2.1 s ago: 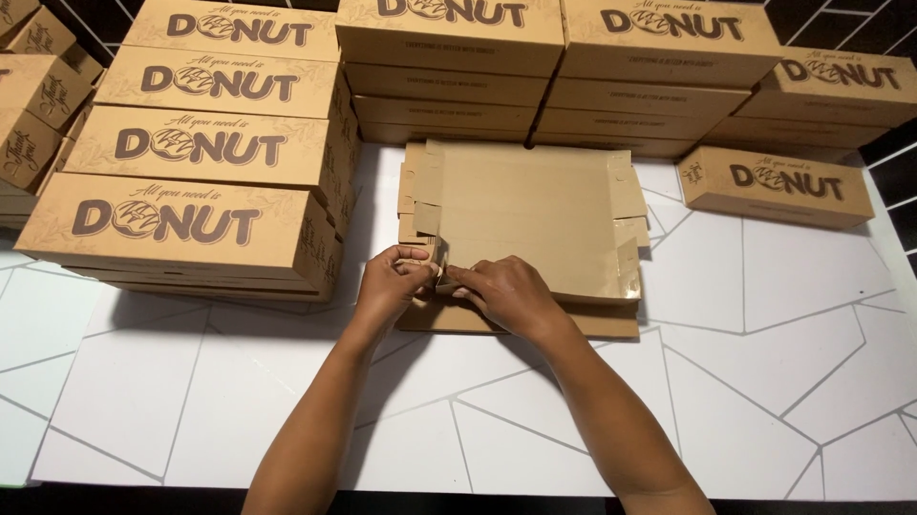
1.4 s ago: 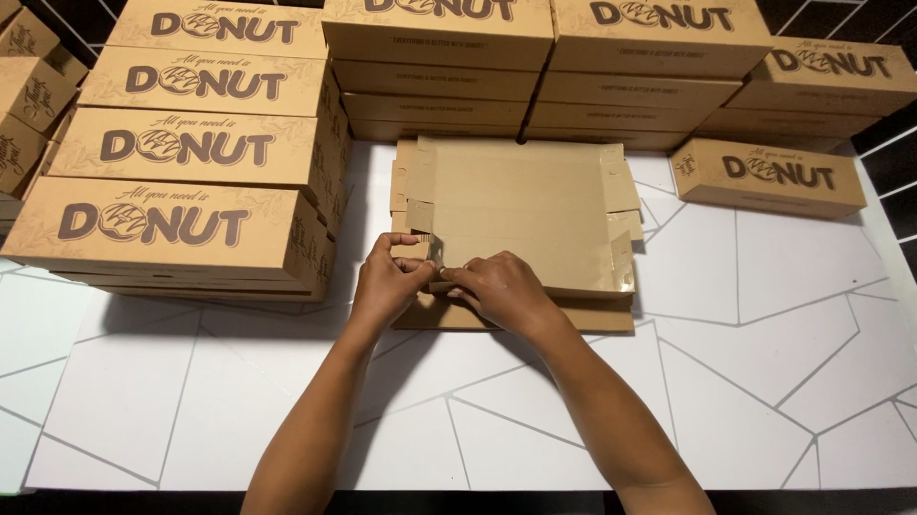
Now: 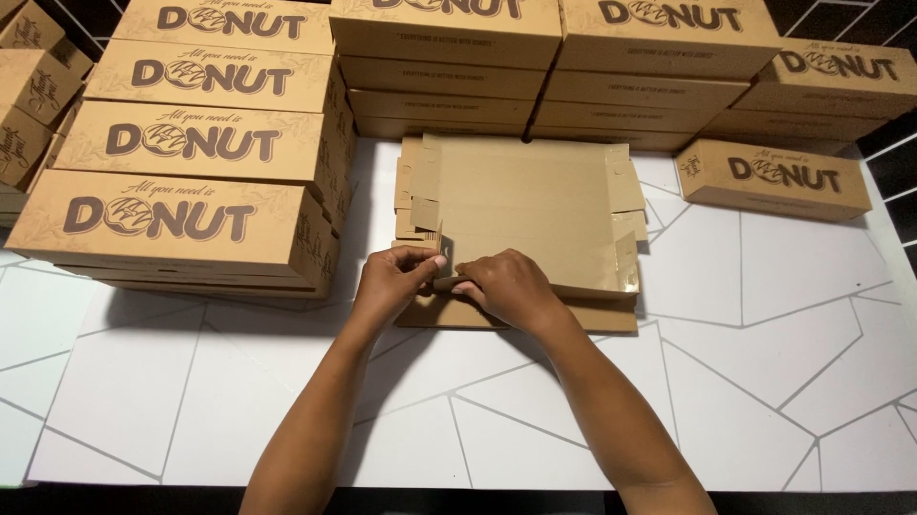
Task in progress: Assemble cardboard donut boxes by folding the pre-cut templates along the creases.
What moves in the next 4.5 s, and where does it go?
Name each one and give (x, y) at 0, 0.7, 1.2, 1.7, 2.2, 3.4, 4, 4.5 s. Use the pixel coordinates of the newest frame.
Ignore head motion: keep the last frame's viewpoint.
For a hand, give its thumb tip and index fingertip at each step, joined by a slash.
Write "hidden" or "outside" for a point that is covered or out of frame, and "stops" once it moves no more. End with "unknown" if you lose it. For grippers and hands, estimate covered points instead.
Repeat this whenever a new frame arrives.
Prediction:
left hand: (443, 262)/(436, 252) (423, 278)/(438, 270) (439, 301)/(431, 273) (438, 288)/(430, 273) (444, 286)/(426, 275) (444, 287)/(431, 281) stops
right hand: (459, 289)/(463, 276) (461, 291)/(476, 291) (463, 290)/(472, 286) (564, 288)/(570, 274) (597, 290)/(599, 283) (602, 284)/(602, 281) stops

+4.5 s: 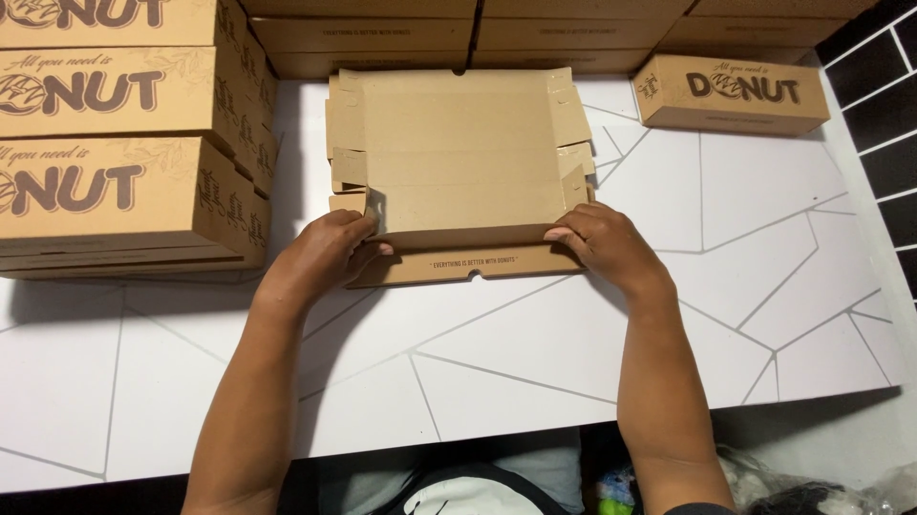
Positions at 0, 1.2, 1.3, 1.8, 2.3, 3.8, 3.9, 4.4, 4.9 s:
brown cardboard donut box template: (461, 162) (462, 163) (460, 161) (441, 164) (441, 165) (444, 159) (449, 160) (460, 168) (482, 178)
left hand: (383, 251)/(369, 245) (390, 248)/(365, 249) (395, 254)/(373, 245) (367, 231)/(346, 201) (358, 221)/(348, 188) (366, 219)/(353, 191) (371, 222)/(362, 198) (368, 223)/(359, 196) (360, 198)/(363, 202)
right hand: (546, 231)/(553, 233) (539, 241)/(556, 242) (538, 238)/(550, 236) (538, 234)/(545, 218) (538, 247)/(551, 233) (460, 167)/(450, 147) (401, 147)/(394, 137) (357, 148)/(360, 133) (391, 196)/(399, 201)

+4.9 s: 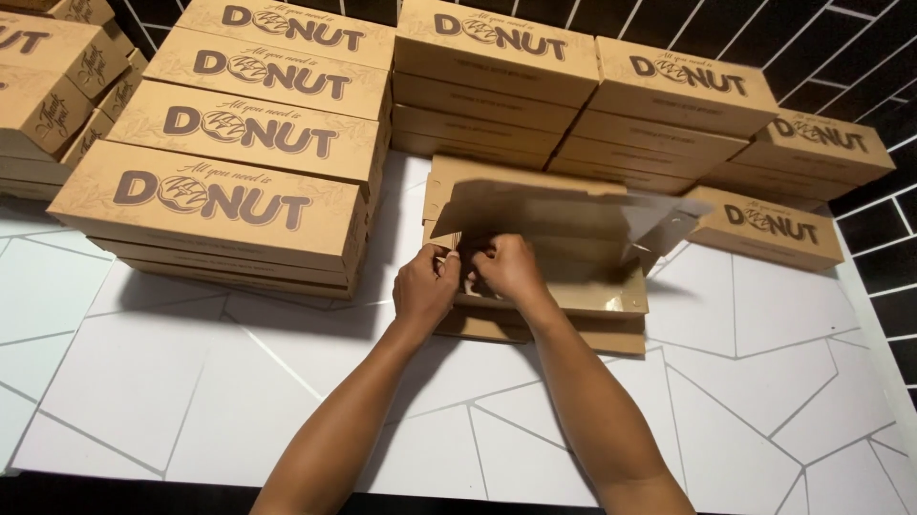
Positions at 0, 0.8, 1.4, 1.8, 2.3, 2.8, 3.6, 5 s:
brown cardboard donut box template: (556, 260) (544, 270) (544, 268) (546, 269) (544, 269) (542, 268) (538, 247) (539, 246)
left hand: (450, 258)/(447, 262) (433, 253)/(445, 262) (443, 254)/(449, 262) (447, 247)/(450, 258) (446, 246)/(442, 261) (443, 251)/(440, 254) (444, 243)/(441, 238) (482, 252)/(458, 238)
right hand: (473, 261)/(477, 267) (474, 259)/(478, 247) (464, 256)/(455, 236) (464, 253)/(468, 238) (465, 251)/(471, 245) (453, 239)/(469, 247) (624, 265)/(632, 229) (634, 262)/(628, 240)

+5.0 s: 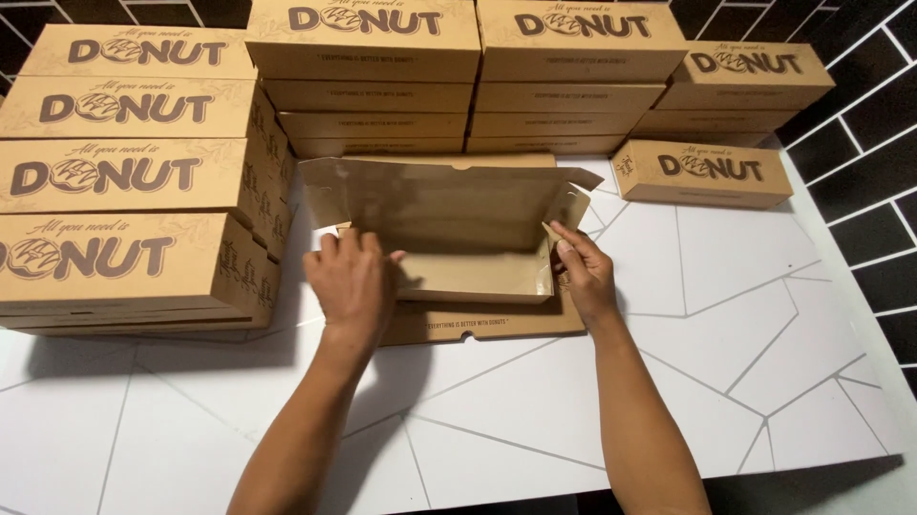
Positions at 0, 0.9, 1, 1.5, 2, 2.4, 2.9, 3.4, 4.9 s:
brown cardboard donut box template: (458, 243) (441, 253) (441, 251) (445, 244) (446, 245) (435, 267) (432, 272) (431, 246) (427, 241)
left hand: (400, 259)/(369, 250) (552, 314)/(522, 215) (554, 316)/(522, 217) (551, 310)/(540, 296) (552, 309)/(538, 289) (543, 275)/(523, 248) (525, 267)/(523, 257) (520, 249)/(526, 238) (525, 252)/(524, 244)
right hand: (561, 244)/(552, 220) (557, 254)/(555, 238) (558, 248)/(557, 235) (554, 237)/(553, 219) (541, 235)/(536, 220) (569, 254)/(556, 243) (545, 284)/(548, 274) (541, 258)/(540, 267) (538, 253)/(542, 267)

